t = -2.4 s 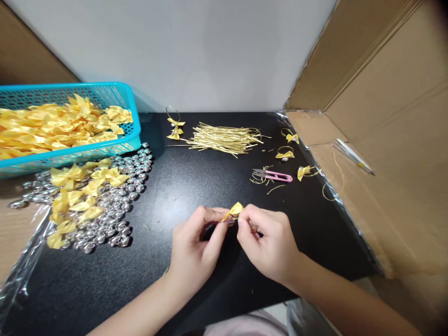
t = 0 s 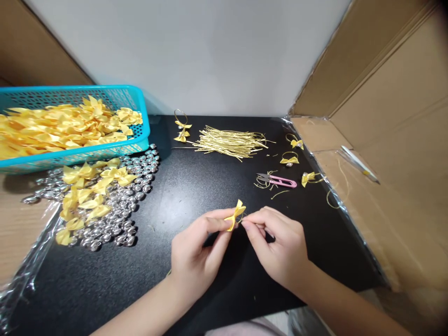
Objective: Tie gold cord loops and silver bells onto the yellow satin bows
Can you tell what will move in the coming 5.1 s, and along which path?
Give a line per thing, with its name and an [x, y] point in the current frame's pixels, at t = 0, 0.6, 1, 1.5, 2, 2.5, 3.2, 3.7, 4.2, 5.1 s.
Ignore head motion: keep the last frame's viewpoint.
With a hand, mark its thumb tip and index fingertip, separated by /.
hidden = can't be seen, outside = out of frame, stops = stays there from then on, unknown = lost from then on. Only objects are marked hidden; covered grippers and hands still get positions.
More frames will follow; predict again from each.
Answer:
yellow satin bow with gold cord and silver bell: [235, 216] [237, 220] [239, 221] [236, 218] [238, 221] [239, 222] stops
left hand: [226, 229]/[233, 230] [228, 230]/[237, 235] [230, 233]/[241, 237] [229, 223]/[229, 227] [229, 228]/[234, 231] [227, 231]/[232, 236] [229, 231]/[237, 238] [232, 236]/[245, 238] [234, 239]/[244, 243] [230, 237]/[239, 242]
right hand: [250, 220]/[246, 234] [250, 224]/[248, 239] [249, 226]/[247, 241] [249, 228]/[249, 243] [249, 226]/[247, 241] [249, 227]/[249, 242] [250, 228]/[250, 245] [251, 229]/[253, 250] [251, 229]/[251, 250] [242, 238]/[240, 239]

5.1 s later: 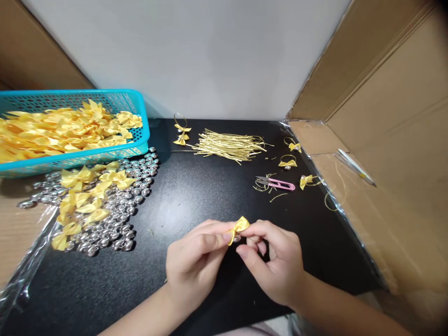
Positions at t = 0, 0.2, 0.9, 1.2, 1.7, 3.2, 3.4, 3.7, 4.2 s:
yellow satin bow with gold cord and silver bell: [238, 228] [235, 226] [241, 229] [242, 230] [244, 231] [246, 235] [248, 235] [241, 227] [233, 217]
left hand: [230, 241]/[239, 245] [226, 236]/[234, 242] [232, 242]/[240, 249] [232, 241]/[241, 247] [234, 244]/[244, 251] [239, 252]/[245, 259] [239, 249]/[246, 255] [233, 236]/[238, 240] [228, 223]/[229, 227]
right hand: [242, 241]/[240, 242] [251, 243]/[246, 250] [252, 248]/[261, 274] [251, 249]/[260, 275] [250, 249]/[257, 276] [246, 242]/[238, 257] [246, 242]/[239, 260] [242, 238]/[239, 258] [242, 222]/[236, 228]

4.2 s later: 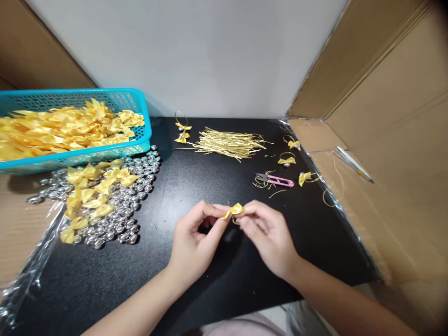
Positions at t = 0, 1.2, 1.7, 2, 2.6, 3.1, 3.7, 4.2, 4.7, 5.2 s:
yellow satin bow with gold cord and silver bell: [233, 211] [232, 97] [229, 105] [227, 102] [238, 104] [235, 102] [237, 100] [233, 101] [235, 108] [239, 108]
left hand: [228, 217]/[229, 220] [229, 96]/[216, 105] [223, 102]/[214, 112] [219, 102]/[215, 111] [233, 99]/[220, 105] [236, 96]/[232, 92] [232, 103]/[217, 105] [231, 105]/[228, 98] [224, 113]/[219, 120] [226, 117]/[223, 125]
right hand: [242, 216]/[236, 221] [235, 57]/[228, 80] [227, 80]/[224, 94] [229, 73]/[232, 91] [238, 84]/[224, 84] [234, 79]/[229, 96] [232, 79]/[234, 95] [234, 75]/[233, 97] [229, 83]/[229, 103] [231, 88]/[229, 104]

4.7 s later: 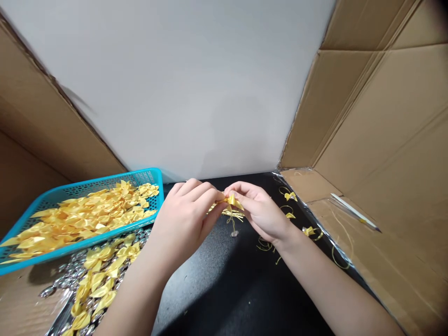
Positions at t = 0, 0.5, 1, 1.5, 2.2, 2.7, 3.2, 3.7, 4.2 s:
yellow satin bow with gold cord and silver bell: [232, 200] [234, 199] [234, 201] [232, 209] [228, 211] [231, 214] [228, 212] [236, 215] [227, 212]
left hand: [224, 204]/[221, 207] [226, 206]/[224, 210] [225, 204]/[225, 204] [228, 208]/[237, 204] [223, 205]/[233, 207] [225, 208]/[235, 211] [220, 205]/[229, 210] [228, 210]/[235, 214] [219, 205]/[226, 211]

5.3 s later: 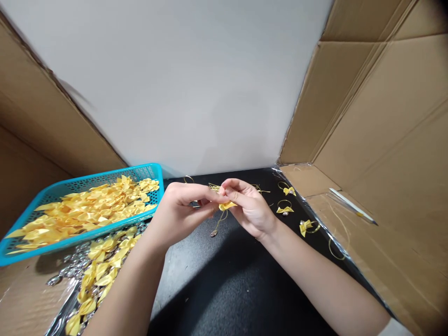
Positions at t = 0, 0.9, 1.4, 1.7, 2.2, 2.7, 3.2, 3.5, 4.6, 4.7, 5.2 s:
yellow satin bow with gold cord and silver bell: [226, 205] [229, 206] [225, 191] [225, 199] [223, 202] [224, 201] [225, 198] [227, 199] [224, 198] [221, 198] [224, 202]
left hand: [221, 201]/[227, 208] [220, 200]/[227, 207] [214, 181]/[213, 198] [225, 194]/[228, 201] [224, 196]/[227, 199] [226, 196]/[226, 204] [228, 191]/[226, 179] [231, 194]/[230, 191] [227, 194]/[226, 200] stops
right hand: [221, 189]/[224, 187] [223, 189]/[223, 200] [229, 184]/[223, 184] [226, 188]/[219, 193] [222, 191]/[217, 196] [225, 190]/[220, 198] [227, 186]/[224, 192] [228, 187]/[224, 194] [226, 188]/[222, 180] [225, 188]/[220, 179] [227, 188]/[221, 194]

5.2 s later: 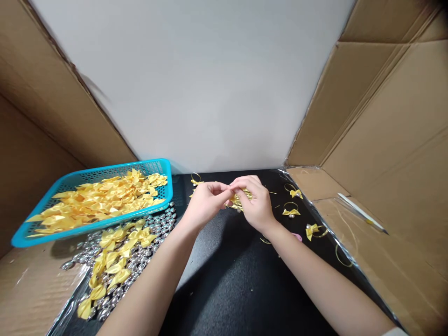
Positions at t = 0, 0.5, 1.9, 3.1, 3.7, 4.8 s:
yellow satin bow with gold cord and silver bell: [232, 200] [233, 201] [231, 200] [236, 207] [243, 202] [252, 211]
left hand: [236, 192]/[235, 198] [236, 197]/[236, 202] [231, 199]/[231, 206] [235, 204]/[246, 203] [237, 199]/[246, 199] [245, 211]/[255, 207]
right hand: [236, 187]/[230, 193] [237, 190]/[230, 196] [234, 189]/[229, 194] [267, 164]/[270, 163] [277, 157]/[274, 160] [270, 160]/[269, 160]

